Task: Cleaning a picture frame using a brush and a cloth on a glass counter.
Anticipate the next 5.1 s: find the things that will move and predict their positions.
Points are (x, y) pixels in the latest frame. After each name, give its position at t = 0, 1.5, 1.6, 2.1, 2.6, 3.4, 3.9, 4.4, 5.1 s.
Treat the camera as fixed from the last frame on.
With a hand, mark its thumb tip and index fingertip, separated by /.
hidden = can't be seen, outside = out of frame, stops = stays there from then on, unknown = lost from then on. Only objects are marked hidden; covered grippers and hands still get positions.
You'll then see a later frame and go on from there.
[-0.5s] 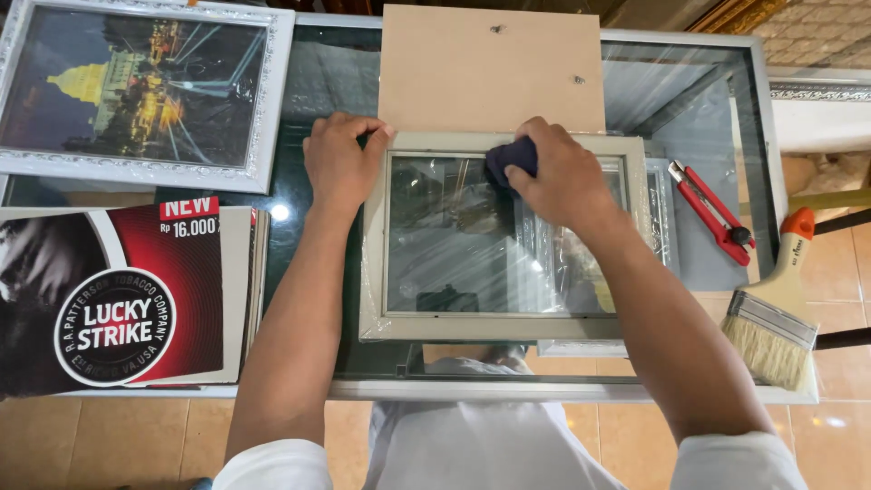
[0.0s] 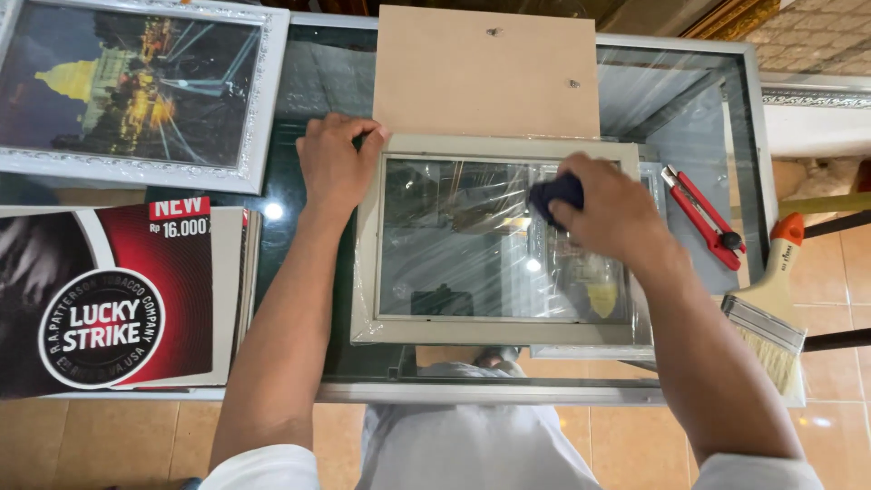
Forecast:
dark blue cloth: (555, 199) (540, 261) (455, 251) (600, 218) (388, 167) (397, 180) (577, 186) (460, 189) (391, 201)
right hand: (560, 217)/(566, 184) (542, 282)/(538, 239) (459, 269)/(461, 223) (586, 232)/(612, 202) (406, 189)/(400, 151) (407, 203)/(401, 170) (573, 208)/(584, 171) (474, 214)/(472, 175) (407, 237)/(394, 195)

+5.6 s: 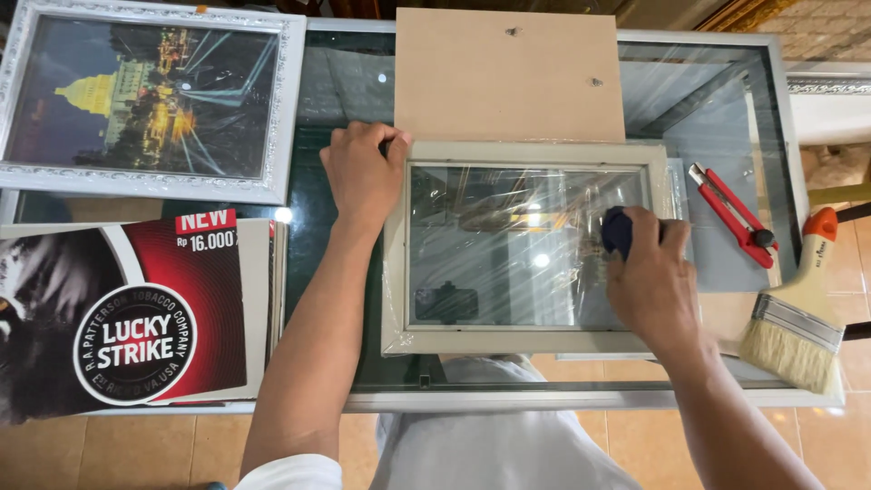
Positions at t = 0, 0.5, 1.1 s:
dark blue cloth: (618, 231) (507, 244) (435, 190)
right hand: (612, 263)/(626, 215) (531, 281)/(513, 224) (454, 216)/(435, 178)

